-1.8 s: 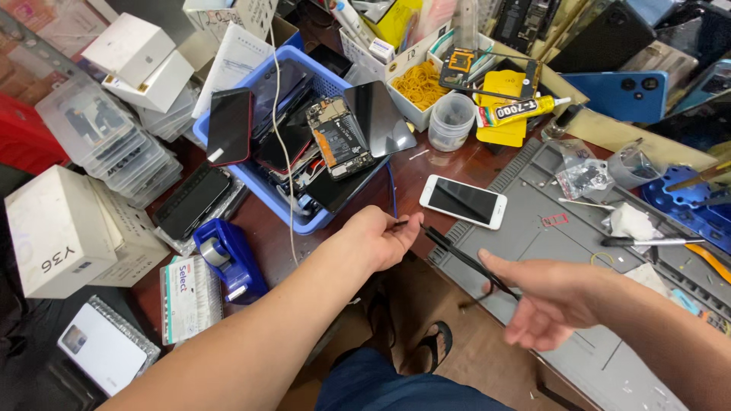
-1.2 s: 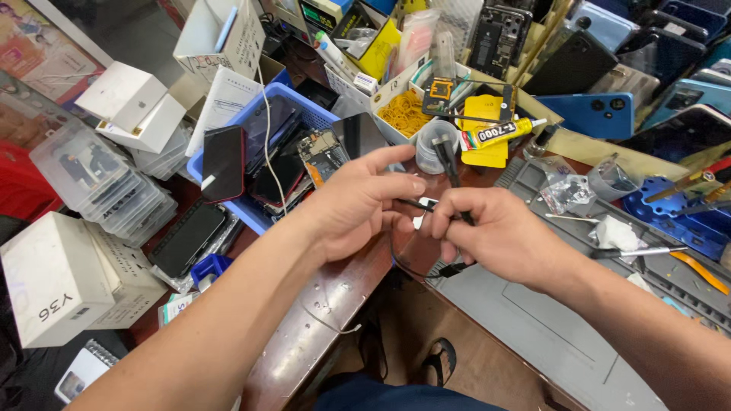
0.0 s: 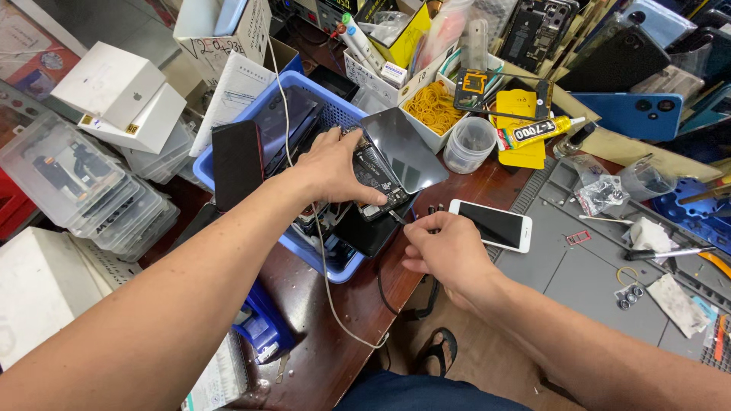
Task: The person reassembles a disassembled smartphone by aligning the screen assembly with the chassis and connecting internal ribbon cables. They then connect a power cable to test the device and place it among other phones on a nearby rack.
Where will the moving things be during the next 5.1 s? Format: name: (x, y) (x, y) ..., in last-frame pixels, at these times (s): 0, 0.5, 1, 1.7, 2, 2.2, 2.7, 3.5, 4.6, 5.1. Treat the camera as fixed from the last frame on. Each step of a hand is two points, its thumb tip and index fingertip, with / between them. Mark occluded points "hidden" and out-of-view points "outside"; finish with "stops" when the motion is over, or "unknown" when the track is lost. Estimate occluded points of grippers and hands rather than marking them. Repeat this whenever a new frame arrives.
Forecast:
black multi-head charging cable: (434, 291) (427, 291) (426, 289) (424, 278) (418, 245) stops
open phone chassis with exposed battery: (371, 175) (376, 174) (376, 174) (377, 174) (372, 172) (365, 165) (366, 163) (363, 161) (366, 139) (367, 149)
black phone screen panel: (403, 150) (403, 150) (403, 150) (403, 150) (403, 150) (400, 144) (403, 145) (404, 142) (403, 128) (400, 135)
left hand: (380, 208)/(356, 129) (383, 211)/(359, 129) (385, 211)/(357, 133) (385, 212)/(358, 131) (387, 204)/(373, 131) (387, 207)/(379, 139) (390, 196)/(382, 142) (395, 195)/(384, 141) (384, 176)/(382, 124) (392, 182)/(384, 131)
right hand: (408, 226)/(408, 233) (403, 225)/(403, 231) (399, 224)/(401, 233) (407, 222)/(416, 229) (431, 176)/(449, 164) (426, 161)/(429, 156) (430, 168)/(433, 156) (430, 175)/(438, 146) (435, 181)/(430, 142) (441, 144)/(442, 126)

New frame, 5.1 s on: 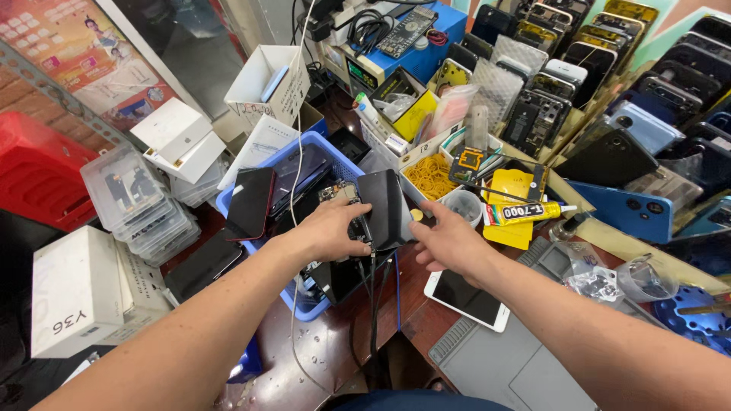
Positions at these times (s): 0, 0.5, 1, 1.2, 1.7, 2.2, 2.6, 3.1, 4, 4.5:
left hand: (365, 255)/(367, 205) (369, 262)/(361, 216) (369, 260)/(360, 218) (368, 260)/(361, 221) (349, 247)/(357, 221) (361, 255)/(358, 221) (368, 270)/(366, 236) (335, 221)/(345, 209) (334, 225)/(344, 212) (330, 230)/(340, 218)
right hand: (413, 227)/(422, 208) (391, 218)/(407, 206) (396, 211)/(401, 208) (402, 211)/(403, 209) (389, 225)/(404, 206) (379, 247)/(398, 194) stops

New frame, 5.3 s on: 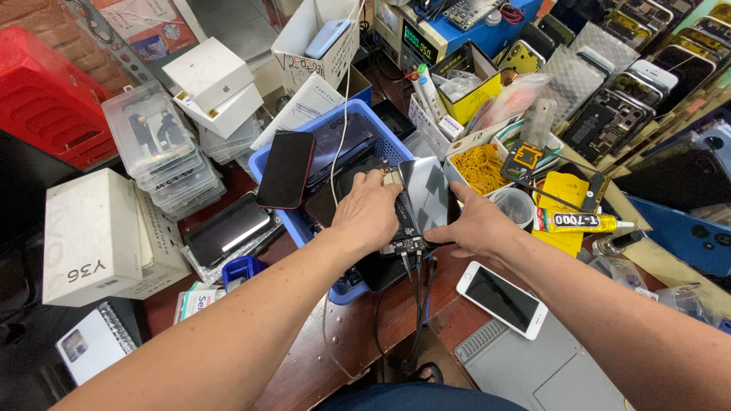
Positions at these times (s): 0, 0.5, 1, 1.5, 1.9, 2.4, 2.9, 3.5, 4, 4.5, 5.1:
black multi-head charging cable: (418, 314) (418, 314) (418, 314) (418, 314) (418, 314) (418, 314) (418, 314) (436, 309) (474, 394) outside outside
open phone chassis with exposed battery: (397, 211) (398, 208) (391, 202) (390, 201) (388, 201) (387, 201) (391, 203) (422, 191) (529, 289) (555, 386) (574, 396)
black phone screen panel: (428, 198) (433, 197) (431, 192) (430, 194) (429, 194) (430, 194) (434, 196) (469, 193) (578, 313) outside outside
left hand: (385, 213)/(399, 189) (388, 213)/(401, 191) (428, 268)/(414, 223) (419, 256)/(414, 224) (410, 250)/(413, 226) (413, 243)/(415, 224) (396, 225)/(363, 202) (415, 210)/(414, 205) (512, 306)/(515, 298) (542, 400)/(541, 388) outside/(547, 398)
right hand: (429, 239)/(448, 188) (438, 223)/(454, 188) (439, 220)/(453, 187) (437, 221)/(452, 189) (455, 207)/(450, 191) (452, 212)/(451, 195) (450, 219)/(455, 197) (485, 223)/(486, 205) (588, 359)/(586, 347) outside outside

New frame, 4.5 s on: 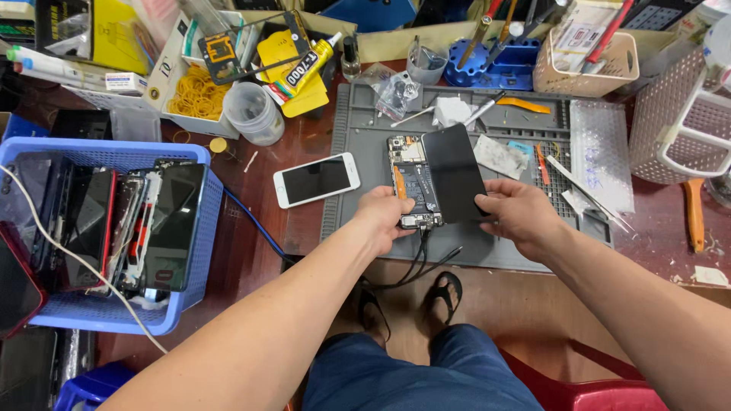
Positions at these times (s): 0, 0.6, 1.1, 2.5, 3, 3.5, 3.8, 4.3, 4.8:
black multi-head charging cable: (402, 281) (430, 259) (430, 259) (413, 269) (425, 255) (428, 263) (415, 266) hidden hidden
black phone screen panel: (456, 174) (453, 172) (456, 172) (463, 192) (451, 155) (451, 155) (455, 181) (461, 185) (461, 185)
left hand: (413, 201)/(409, 193) (438, 225)/(409, 197) (437, 226)/(426, 205) (411, 218)/(393, 211) (427, 234)/(409, 235) (429, 245)/(409, 244) (435, 214)/(408, 214) (425, 230)/(403, 185) (425, 224)/(392, 181)
right hand: (478, 198)/(477, 192) (474, 202)/(480, 188) (479, 203)/(479, 186) (439, 167)/(419, 128) (429, 212)/(405, 166) (426, 207)/(409, 166) (445, 139)/(424, 107) (433, 154)/(428, 142) (432, 157)/(426, 144)

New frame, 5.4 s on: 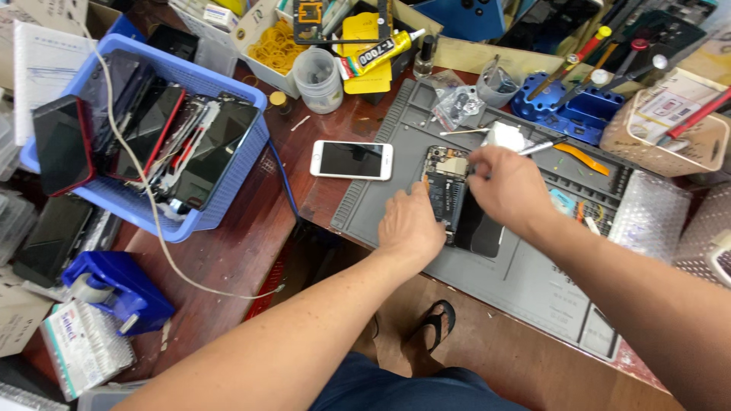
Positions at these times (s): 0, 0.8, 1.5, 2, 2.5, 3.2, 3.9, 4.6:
black phone screen panel: (482, 215) (482, 203) (488, 199) (488, 199) (488, 199) (484, 208) (486, 210) (546, 236)
left hand: (440, 227)/(420, 192) (440, 248)/(448, 221) (438, 213)/(439, 208) (430, 200)/(430, 202) (430, 199)/(429, 205) (441, 169)/(420, 188) (462, 201)/(426, 181) (463, 193)/(426, 176)
right hand: (475, 182)/(473, 163) (462, 257)/(466, 237) (453, 249)/(452, 226) (454, 249)/(449, 241) (461, 243)/(441, 229) (484, 213)/(517, 203) (482, 207)/(496, 213) (550, 234)/(575, 217)

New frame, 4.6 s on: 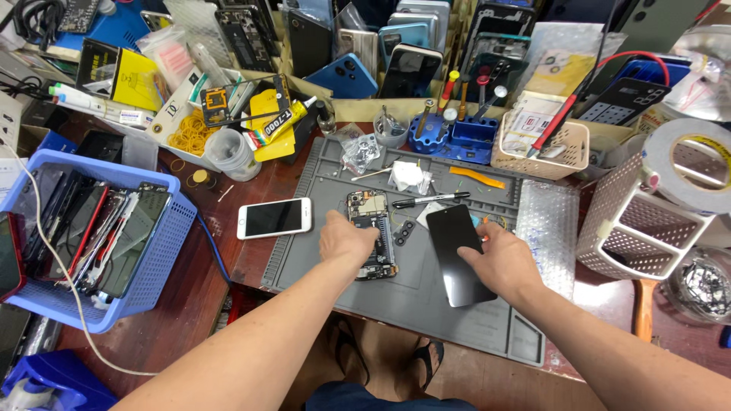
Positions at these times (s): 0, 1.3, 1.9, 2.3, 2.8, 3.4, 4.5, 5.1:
left hand: (377, 233)/(344, 224) (397, 29)/outside (411, 30)/(403, 7) (374, 14)/outside (369, 49)/(350, 13) (353, 34)/outside (389, 26)/outside (489, 4)/outside
right hand: (463, 252)/(483, 232) (415, 48)/outside (480, 23)/outside (410, 26)/outside outside outside (426, 37)/outside (501, 34)/(509, 6)

